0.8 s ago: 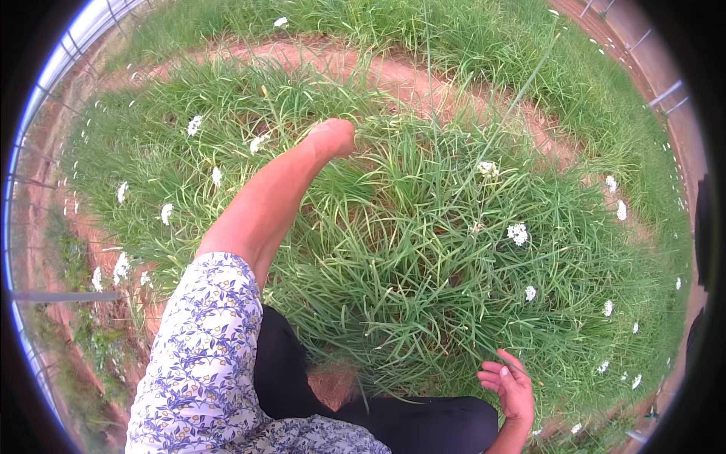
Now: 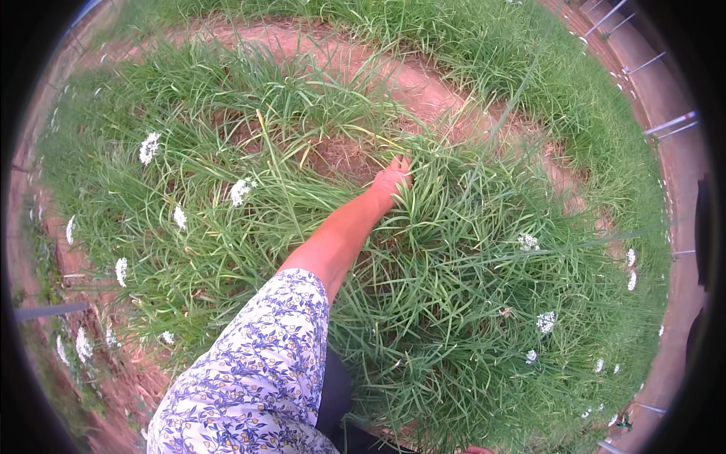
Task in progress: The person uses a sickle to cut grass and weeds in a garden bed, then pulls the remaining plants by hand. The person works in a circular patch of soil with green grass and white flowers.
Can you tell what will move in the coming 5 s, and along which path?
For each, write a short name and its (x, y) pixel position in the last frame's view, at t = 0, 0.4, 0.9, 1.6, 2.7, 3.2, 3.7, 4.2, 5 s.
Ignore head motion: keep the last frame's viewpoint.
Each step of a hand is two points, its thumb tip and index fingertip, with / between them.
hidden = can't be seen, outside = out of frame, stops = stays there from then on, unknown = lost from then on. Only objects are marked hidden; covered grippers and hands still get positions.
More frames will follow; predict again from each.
small handful of weeds and dry grass: hidden hidden hidden hidden hidden hidden hidden (373, 183) (308, 187)
left hand: (414, 187)/(413, 158) (415, 202)/(417, 173) (368, 180)/(369, 178) (373, 155)/(366, 155) (362, 181)/(361, 179) (361, 157)/(359, 157) (360, 159)/(357, 159) (367, 189)/(366, 186) (303, 208)/(302, 206)
right hand: outside/(475, 453) outside outside outside outside outside outside outside (487, 450)/(478, 451)

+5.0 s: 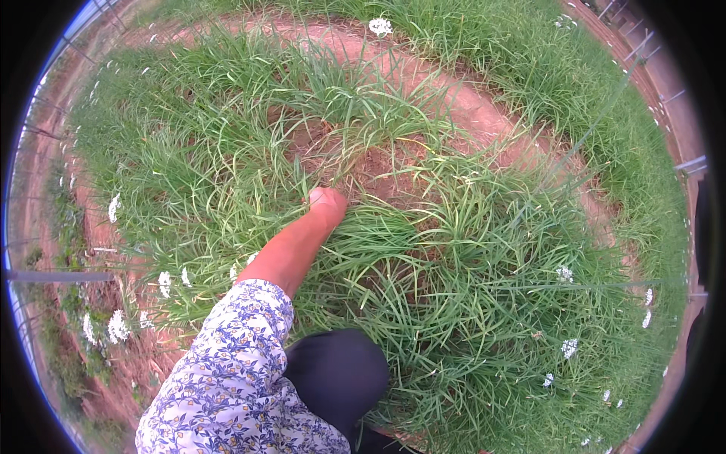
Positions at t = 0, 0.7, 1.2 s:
small handful of weeds and dry grass: (338, 187) (397, 190) (113, 62)
left hand: (332, 208)/(331, 206) (380, 197)/(378, 196) (126, 65)/(119, 87)
right hand: outside (486, 451)/(481, 445) (481, 428)/(475, 421)

